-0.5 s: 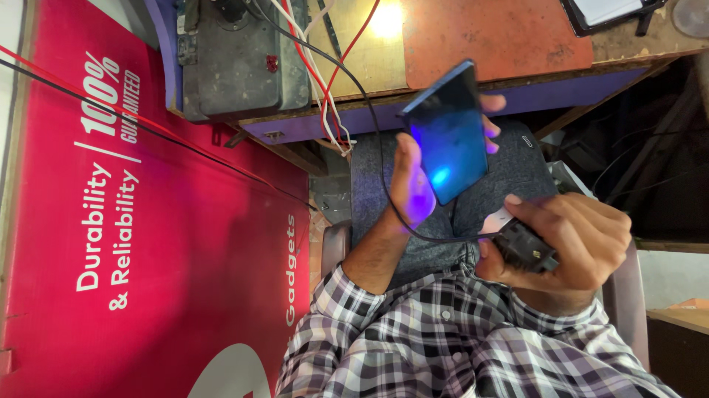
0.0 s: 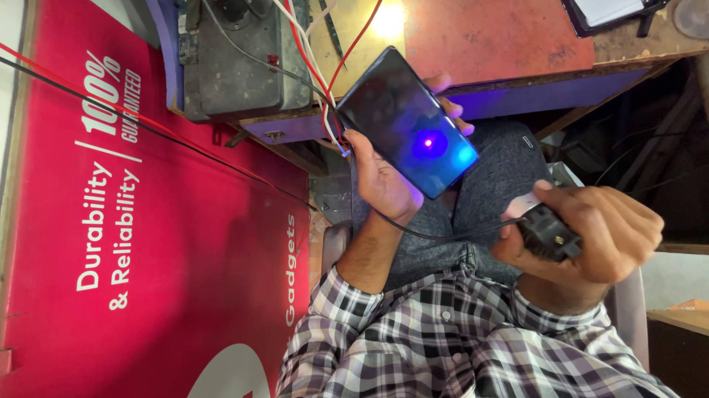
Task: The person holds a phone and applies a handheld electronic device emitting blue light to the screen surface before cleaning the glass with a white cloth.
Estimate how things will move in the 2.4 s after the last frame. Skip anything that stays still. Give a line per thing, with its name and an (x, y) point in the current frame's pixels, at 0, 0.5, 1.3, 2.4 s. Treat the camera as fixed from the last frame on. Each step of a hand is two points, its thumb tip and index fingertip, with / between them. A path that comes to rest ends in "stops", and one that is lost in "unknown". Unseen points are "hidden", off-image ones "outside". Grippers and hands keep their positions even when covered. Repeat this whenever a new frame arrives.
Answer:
black smartphone: (405, 123) (462, 145) (442, 129) (469, 144)
black and white corded UV lamp: (543, 229) (590, 230) (548, 206) outside
left hand: (342, 133)/(421, 92) (413, 150)/(491, 119) (389, 119)/(466, 95) (433, 113)/(487, 110)
right hand: (505, 212)/(550, 202) (542, 217)/(625, 209) (505, 190)/(550, 166) (436, 26)/outside

